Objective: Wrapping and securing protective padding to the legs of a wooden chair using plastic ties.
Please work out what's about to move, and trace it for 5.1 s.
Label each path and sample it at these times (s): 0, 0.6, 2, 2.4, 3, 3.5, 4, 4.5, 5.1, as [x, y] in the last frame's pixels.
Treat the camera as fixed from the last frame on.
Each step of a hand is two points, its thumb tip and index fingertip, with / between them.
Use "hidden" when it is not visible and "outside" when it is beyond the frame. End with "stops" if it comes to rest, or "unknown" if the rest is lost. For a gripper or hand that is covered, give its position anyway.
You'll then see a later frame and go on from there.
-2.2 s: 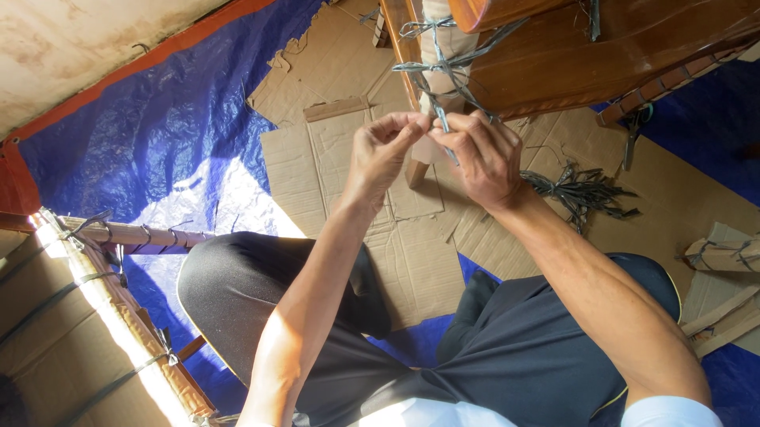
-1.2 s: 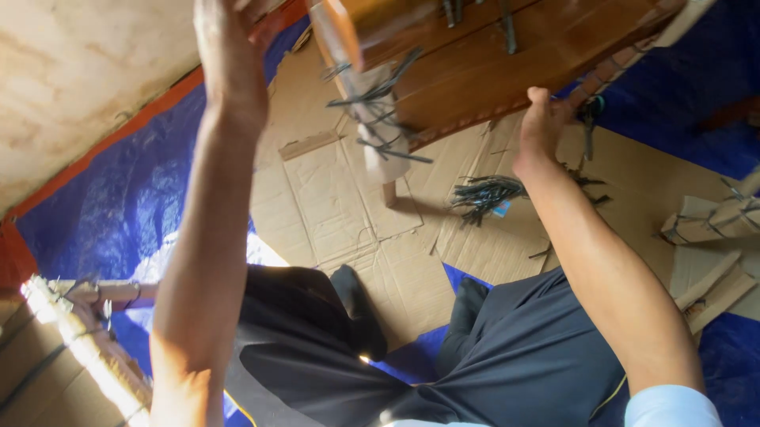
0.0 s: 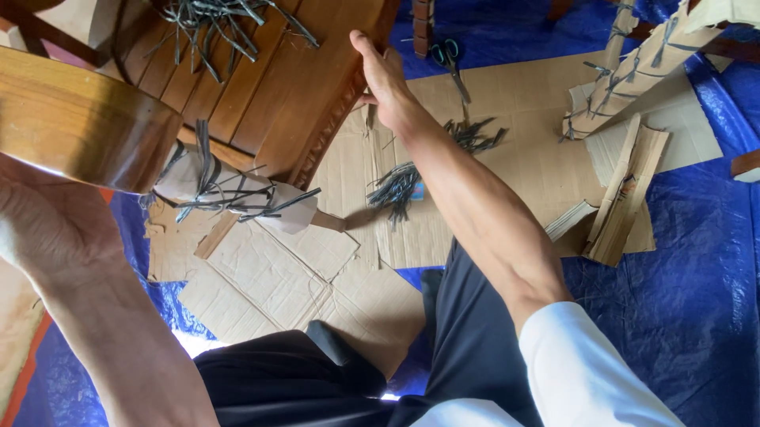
wooden chair: [237, 89] [228, 106] [240, 91] stops
long folded cardboard padding piece: hidden hidden hidden hidden [739, 114] [550, 118] [436, 151] [412, 192] [390, 215]
printed folded cardboard padding piece: hidden hidden hidden hidden hidden [555, 148] [440, 174] [421, 224] hidden
left hand: outside [12, 198]/[7, 143] unknown

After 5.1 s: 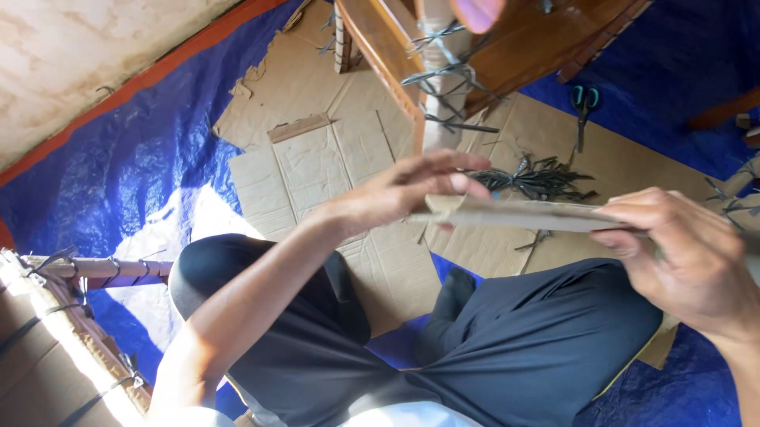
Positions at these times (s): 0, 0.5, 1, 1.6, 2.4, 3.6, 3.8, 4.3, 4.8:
long folded cardboard padding piece: [528, 215] [497, 82] outside outside outside outside outside outside outside
left hand: [463, 188]/[485, 165] [289, 35]/[301, 30] [302, 13]/[309, 12] outside outside outside outside outside outside

